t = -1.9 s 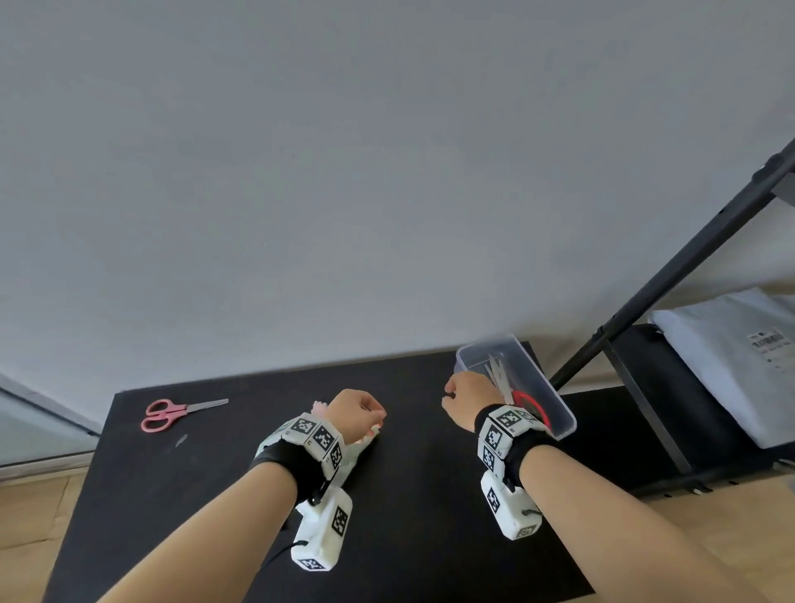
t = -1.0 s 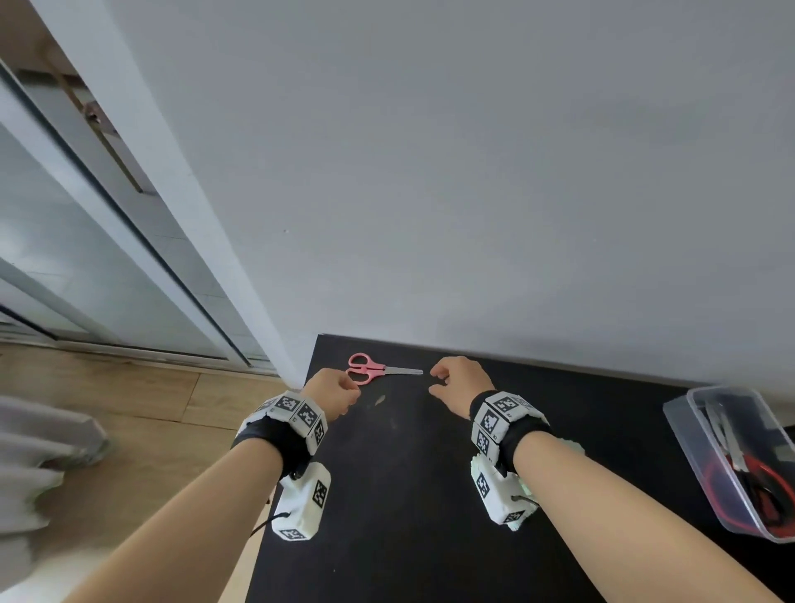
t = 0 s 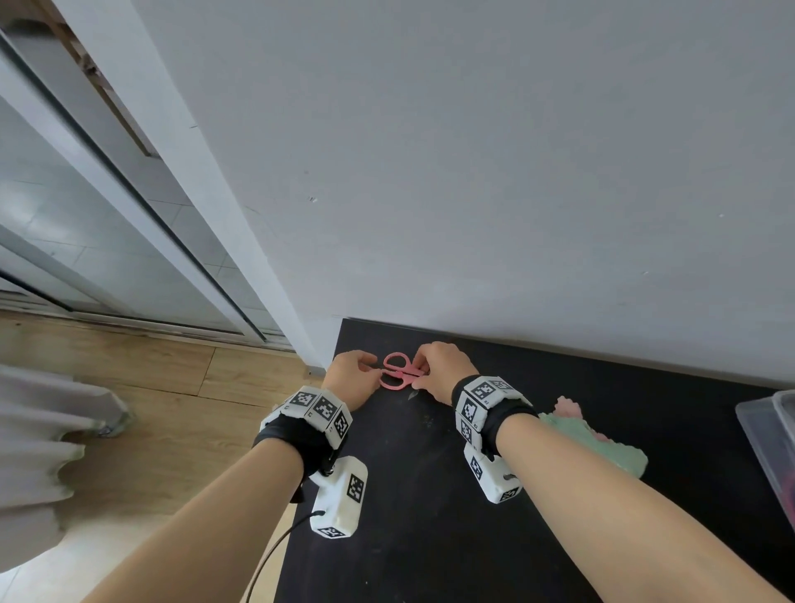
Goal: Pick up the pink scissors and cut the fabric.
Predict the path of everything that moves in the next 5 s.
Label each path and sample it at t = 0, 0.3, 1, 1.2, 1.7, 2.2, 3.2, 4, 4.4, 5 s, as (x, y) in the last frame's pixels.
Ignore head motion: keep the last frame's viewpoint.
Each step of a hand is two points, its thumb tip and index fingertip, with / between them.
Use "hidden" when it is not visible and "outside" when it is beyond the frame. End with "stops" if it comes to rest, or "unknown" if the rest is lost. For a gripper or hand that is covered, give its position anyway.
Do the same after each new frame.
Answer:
pink-handled scissors: (411, 373) (425, 388) (530, 398) (545, 399) (559, 434) (573, 433) (565, 471) (526, 451) (533, 442) (550, 446)
green and pink cloth: (594, 448) (594, 448) (594, 448) (594, 448) (594, 448) (594, 448) (594, 448) (594, 448) (594, 448) (584, 479)
left hand: (379, 374)/(376, 364) (413, 390)/(416, 390) (522, 391)/(518, 389) (534, 391)/(532, 387) (545, 416)/(540, 417) (538, 420)/(534, 426) (556, 484)/(556, 484) (522, 454)/(528, 451) (533, 448)/(533, 443) (547, 452)/(551, 448)
right hand: (414, 382)/(413, 365) (417, 396)/(421, 387) (534, 390)/(522, 381) (548, 390)/(534, 381) (547, 398)/(534, 385) (570, 369)/(563, 370) (562, 408)/(566, 412) (638, 433)/(623, 428) (616, 452)/(622, 433) (638, 450)/(635, 458)

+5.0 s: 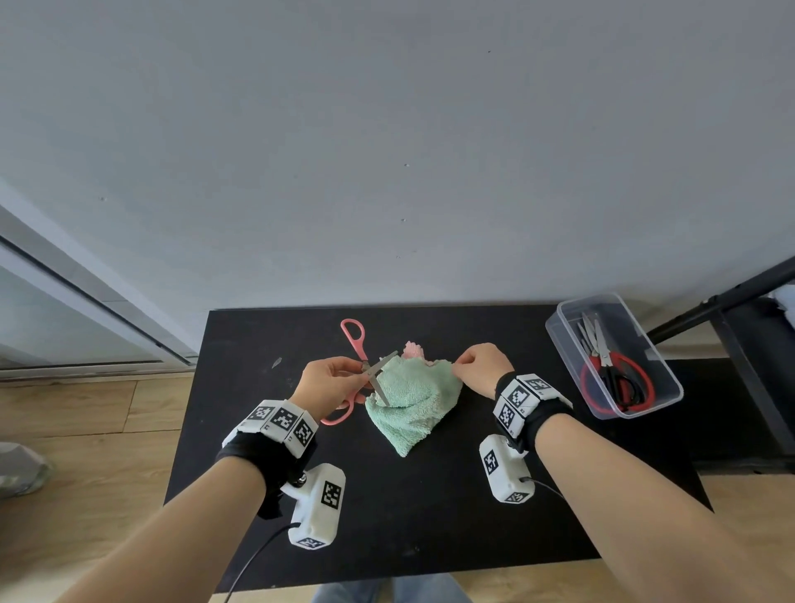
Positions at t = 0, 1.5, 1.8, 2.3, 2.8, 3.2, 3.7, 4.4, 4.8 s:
pink-handled scissors: (365, 372) (374, 333) (374, 333) (368, 326) (341, 311) (373, 329) (375, 328) (338, 308) (365, 317)
green and pink cloth: (414, 398) (403, 391) (402, 393) (403, 392) (416, 393) (393, 382) (392, 390) (403, 390) (379, 367)
left hand: (366, 377)/(369, 374) (378, 329)/(380, 336) (375, 329)/(378, 333) (368, 324)/(371, 325) (342, 307)/(343, 310) (375, 330)/(374, 329) (377, 331)/(377, 332) (341, 310)/(342, 313) (365, 325)/(371, 322)
right hand: (453, 366)/(452, 373) (381, 339)/(379, 338) (381, 339)/(379, 342) (383, 342)/(384, 348) (410, 340)/(412, 351) (392, 329)/(389, 325) (382, 338)/(378, 342) (407, 345)/(406, 355) (400, 331)/(392, 328)

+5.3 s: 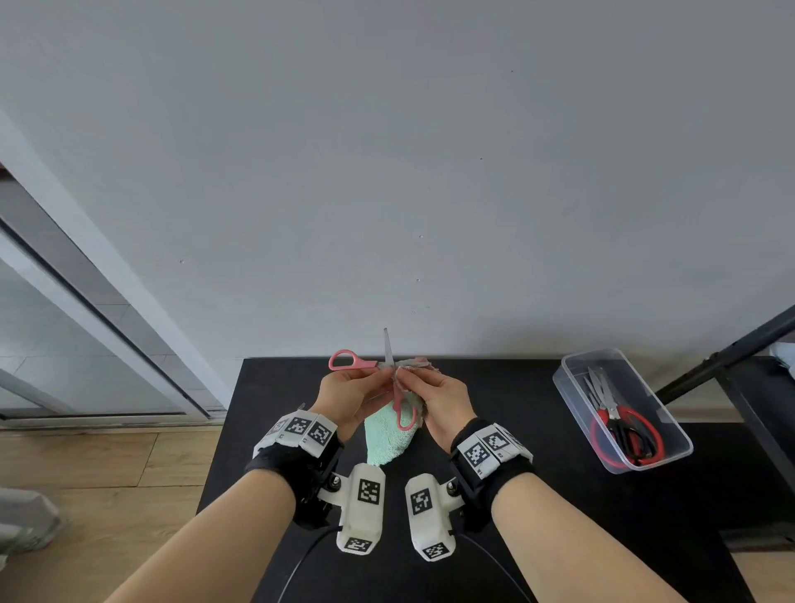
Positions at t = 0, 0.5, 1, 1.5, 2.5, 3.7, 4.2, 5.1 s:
pink-handled scissors: (389, 367) (393, 365) (388, 362) (395, 361) (392, 357) (391, 363) (374, 356) (390, 363)
green and pink cloth: (390, 428) (404, 421) (416, 411) (399, 429) (402, 413) (409, 421) (426, 400) (405, 425)
left hand: (388, 371)/(393, 372) (393, 371)/(395, 369) (385, 367)/(387, 367) (395, 367)/(399, 366) (391, 360)/(395, 362) (389, 371)/(388, 368) (374, 360)/(373, 357) (395, 377)/(393, 373)
right hand: (399, 377)/(395, 371) (406, 368)/(402, 373) (428, 366)/(424, 372) (406, 369)/(400, 368) (406, 364)/(401, 357) (405, 369)/(401, 369) (436, 356)/(431, 363) (396, 373)/(392, 364)

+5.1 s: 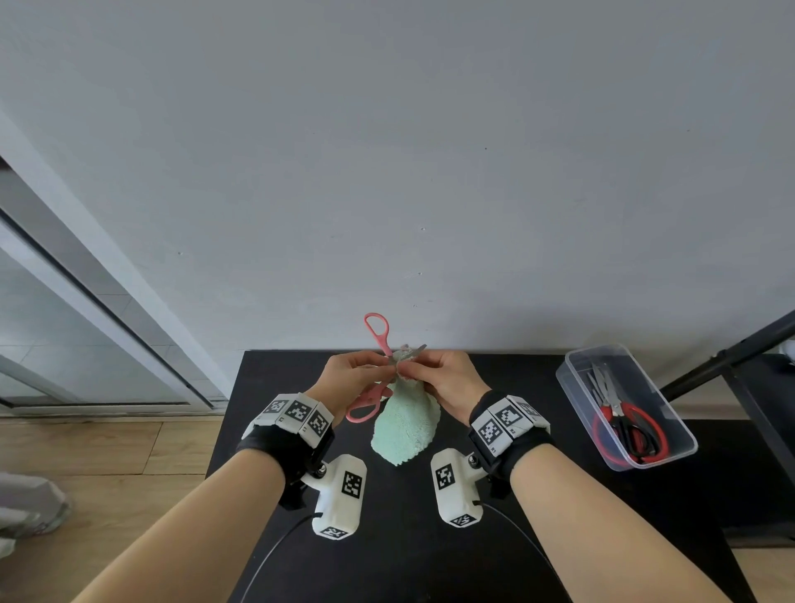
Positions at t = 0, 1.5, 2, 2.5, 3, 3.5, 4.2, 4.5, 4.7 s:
pink-handled scissors: (390, 358) (384, 382) (384, 382) (386, 386) (372, 384) (380, 388) (370, 381) (376, 373) (385, 370)
green and pink cloth: (405, 420) (406, 436) (418, 431) (424, 427) (435, 421) (439, 418) (445, 413) (431, 387) (404, 394)
left hand: (396, 372)/(393, 368) (379, 391)/(380, 390) (383, 385)/(383, 387) (384, 387)/(385, 389) (371, 385)/(373, 388) (371, 402)/(376, 391) (359, 381)/(365, 395) (376, 372)/(370, 391) (384, 369)/(380, 385)
right hand: (397, 368)/(392, 359) (389, 385)/(389, 384) (388, 388)/(390, 389) (410, 388)/(409, 388) (430, 379)/(429, 378) (438, 372)/(435, 374) (446, 360)/(442, 359) (431, 342)/(425, 347) (417, 341)/(407, 348)

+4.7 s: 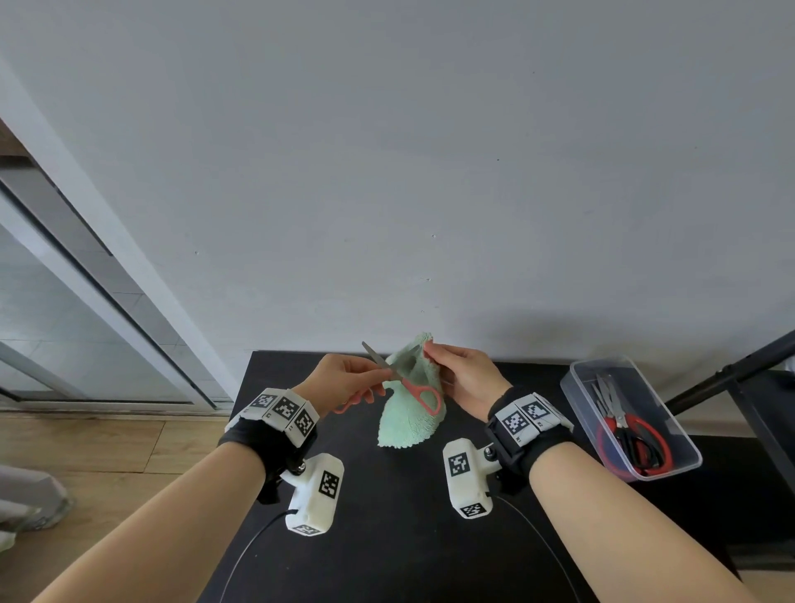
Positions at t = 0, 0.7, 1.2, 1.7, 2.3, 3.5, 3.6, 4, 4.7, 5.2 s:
pink-handled scissors: (393, 373) (400, 370) (407, 369) (386, 376) (396, 368) (393, 365) (394, 371) (405, 373) (399, 373) (392, 355)
green and pink cloth: (410, 398) (420, 416) (415, 414) (439, 395) (407, 419) (439, 393) (450, 389) (416, 393) (417, 406) (417, 403)
left hand: (391, 372)/(387, 388) (399, 371)/(390, 390) (404, 370)/(397, 382) (380, 374)/(380, 384) (394, 371)/(387, 386) (374, 360)/(375, 367) (376, 365)/(375, 370) (386, 363)/(384, 367) (386, 359)/(381, 360) (399, 365)/(395, 358)
right hand: (424, 346)/(415, 352) (404, 367)/(404, 367) (408, 353)/(408, 368) (441, 341)/(439, 351) (396, 362)/(396, 362) (457, 339)/(453, 348) (452, 340)/(449, 348) (415, 347)/(414, 350) (407, 371)/(399, 367) (401, 354)/(398, 358)

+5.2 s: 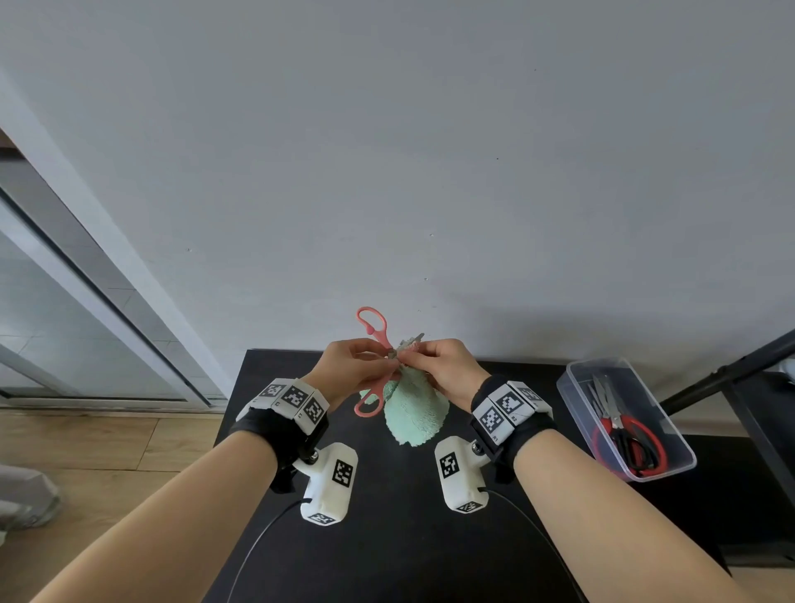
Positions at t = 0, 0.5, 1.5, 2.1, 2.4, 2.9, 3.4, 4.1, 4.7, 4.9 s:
pink-handled scissors: (389, 356) (389, 356) (394, 354) (396, 377) (396, 380) (393, 385) (354, 379) (351, 360) (359, 350) (358, 344)
green and pink cloth: (414, 404) (412, 407) (420, 391) (430, 419) (426, 420) (424, 422) (422, 416) (408, 438) (433, 446) (433, 446)
left hand: (395, 365)/(391, 359) (391, 370)/(388, 361) (393, 368)/(391, 359) (394, 385)/(396, 383) (393, 389)/(395, 386) (390, 395)/(392, 392) (352, 385)/(354, 381) (346, 376)/(352, 366) (353, 355)/(366, 362) (352, 345)/(364, 351)
right hand: (398, 355)/(395, 358) (402, 353)/(398, 356) (426, 337)/(421, 340) (410, 373)/(408, 369) (402, 388)/(399, 383) (408, 396)/(411, 393) (421, 386)/(424, 386) (416, 425)/(400, 421) (389, 356)/(389, 335) (390, 353)/(386, 360)

